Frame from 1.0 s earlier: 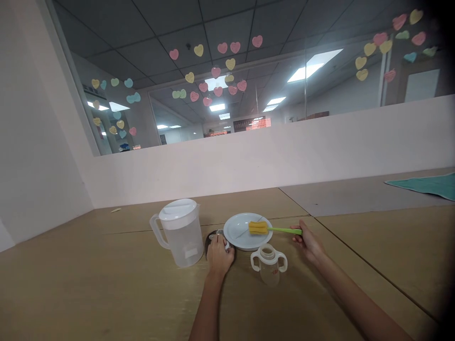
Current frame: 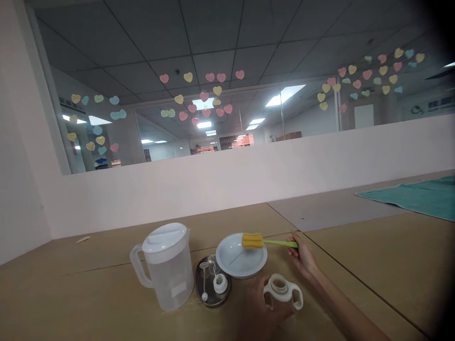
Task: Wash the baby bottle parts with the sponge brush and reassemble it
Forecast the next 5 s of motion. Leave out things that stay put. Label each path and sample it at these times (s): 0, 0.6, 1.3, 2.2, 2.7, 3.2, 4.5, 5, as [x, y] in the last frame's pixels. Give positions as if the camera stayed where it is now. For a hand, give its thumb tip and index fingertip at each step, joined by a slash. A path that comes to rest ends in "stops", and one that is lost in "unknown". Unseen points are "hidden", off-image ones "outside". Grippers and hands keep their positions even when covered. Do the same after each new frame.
yellow sponge brush with green handle: [269, 242] [250, 225] [269, 215] [273, 244] [277, 262] [277, 262] [277, 262] hidden
baby bottle with white handles: [282, 298] [226, 260] [216, 262] [262, 289] stops
bottle straw with disc and white weight: [204, 281] [204, 281] [204, 281] [204, 281] [204, 281] hidden [238, 266] [238, 263]
thin wire straw brush: [237, 257] [237, 257] [237, 257] [237, 257] [237, 257] [235, 258] hidden [220, 233]
left hand: [291, 307]/[275, 277] [236, 255]/[223, 244] [222, 257]/[221, 244] [277, 295]/[259, 272] [268, 293]/[253, 271] [212, 270]/[212, 274] [238, 266]/[242, 263] [240, 266]/[243, 263]
right hand: [291, 231]/[290, 238] [266, 200]/[266, 218] [286, 194]/[281, 210] [282, 246]/[282, 246] [281, 265]/[283, 262] [249, 247]/[243, 247] [235, 242]/[232, 239] [230, 237]/[232, 234]

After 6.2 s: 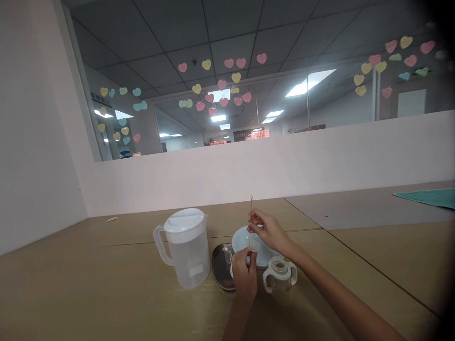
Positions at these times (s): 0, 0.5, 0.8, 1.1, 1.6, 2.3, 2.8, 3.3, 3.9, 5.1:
bottle straw with disc and white weight: [252, 247] [252, 246] [254, 247] [252, 251] [254, 248] [251, 250] [254, 249] [254, 252] [248, 255] [260, 258]
thin wire straw brush: [251, 215] [255, 214] [253, 215] [253, 216] [254, 214] [255, 222] [251, 232] hidden hidden [269, 230]
left hand: [253, 251]/[256, 252] [253, 252]/[255, 252] [254, 252]/[256, 253] [253, 252]/[254, 251] [254, 252]/[256, 253] [252, 251]/[255, 251] [255, 255]/[258, 256] [256, 252]/[261, 257] [251, 250]/[256, 251] [259, 259]/[262, 262]
right hand: [251, 224]/[253, 223] [252, 226]/[253, 224] [252, 226]/[253, 226] [251, 225]/[253, 224] [253, 224]/[254, 223] [252, 227]/[253, 227] [251, 238]/[251, 237] [246, 226]/[254, 242] [244, 236]/[255, 245] [272, 217]/[281, 228]

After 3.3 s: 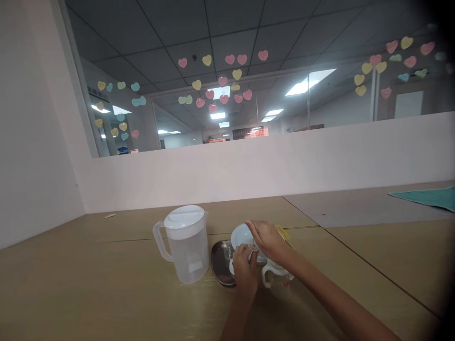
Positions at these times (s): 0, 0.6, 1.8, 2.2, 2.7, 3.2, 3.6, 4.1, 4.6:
white screw collar with nipple: [232, 267] [232, 267] [232, 267] [232, 267] [231, 260] [230, 253] [229, 249] stops
bottle straw with disc and white weight: [253, 249] [247, 252] [258, 256] [259, 254] [248, 248] [262, 248] [262, 233] [270, 239] [272, 252]
thin wire straw brush: hidden hidden [269, 227] [259, 242] stops
left hand: [256, 249]/[260, 254] [250, 247]/[255, 248] [258, 256]/[261, 259] [259, 256]/[263, 259] [250, 250]/[254, 253] [230, 256]/[232, 248] [235, 264]/[236, 249] [235, 262]/[235, 246] [228, 249]/[229, 243]
right hand: [246, 223]/[254, 239] [244, 233]/[254, 242] [271, 215]/[280, 226] [272, 223]/[273, 226] [251, 251]/[246, 252] [270, 250]/[266, 252] [258, 225]/[255, 229] [261, 232]/[258, 234] [278, 261]/[267, 247]

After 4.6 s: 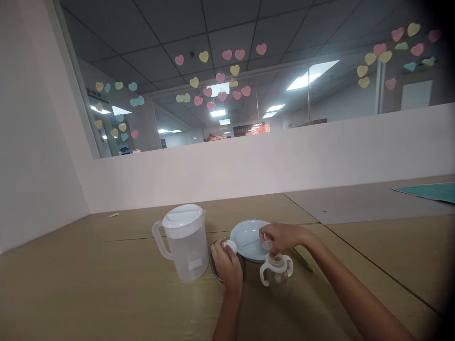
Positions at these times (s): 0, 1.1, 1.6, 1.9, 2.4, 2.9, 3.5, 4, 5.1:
white screw collar with nipple: [230, 247] [239, 239] [241, 246] [241, 249] [244, 241] [279, 206] [278, 237] [277, 247] [273, 251]
left hand: [226, 247]/[228, 241] [234, 250]/[237, 245] [239, 252]/[244, 252] [240, 254]/[238, 257] [236, 252]/[242, 252] [277, 273]/[269, 250] [279, 268]/[274, 250] [277, 269]/[272, 253] [278, 268]/[263, 246]
right hand: [275, 258]/[265, 244] [235, 250]/[235, 240] [242, 252]/[242, 249] [245, 258]/[241, 254] [240, 251]/[237, 240] [273, 209]/[273, 206] [278, 233]/[272, 227] [282, 243]/[274, 239] [279, 243]/[268, 242]

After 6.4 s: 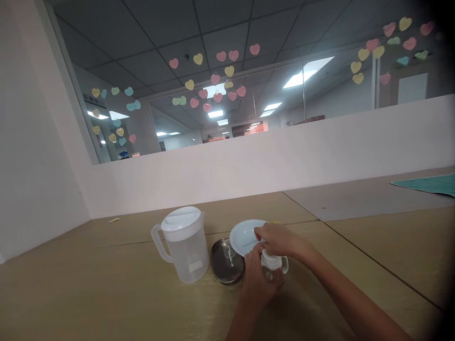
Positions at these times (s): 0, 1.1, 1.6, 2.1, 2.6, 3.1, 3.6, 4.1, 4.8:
clear plastic bottle cap: [227, 250] [227, 250] [225, 246] [252, 238] [263, 237] [268, 244] stops
left hand: [278, 269]/[266, 246] [275, 271]/[262, 245] [232, 256]/[230, 245] [252, 248]/[244, 236] [278, 267]/[252, 234] [278, 266]/[266, 249] [279, 266]/[268, 253] [284, 273]/[266, 246] [284, 273]/[268, 247]
right hand: [265, 246]/[261, 242] [264, 258]/[263, 241] [262, 259]/[264, 242] [262, 247]/[246, 225] [272, 240]/[255, 233] [274, 257]/[262, 245] [274, 260]/[261, 244] [275, 262]/[262, 243] [277, 261]/[264, 249]

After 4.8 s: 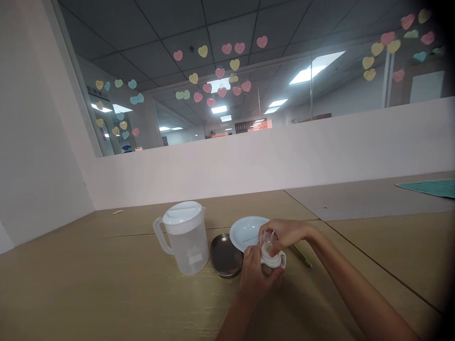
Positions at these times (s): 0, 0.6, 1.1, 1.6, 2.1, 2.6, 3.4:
white screw collar with nipple: [270, 256] [270, 256] [270, 256] [269, 256] [269, 255] [269, 252] [270, 209]
clear plastic bottle cap: [268, 240] [271, 223] [259, 234] [249, 232] stops
left hand: [282, 269]/[267, 244] [281, 269]/[267, 247] [281, 268]/[267, 246] [279, 267]/[266, 246] [277, 267]/[263, 241] [279, 267]/[259, 237] [269, 259]/[253, 234]
right hand: [276, 257]/[263, 245] [271, 230]/[265, 217] [260, 240]/[267, 241] [260, 251]/[270, 250] [264, 249]/[259, 240] [273, 241]/[268, 247] [273, 202]/[268, 201]

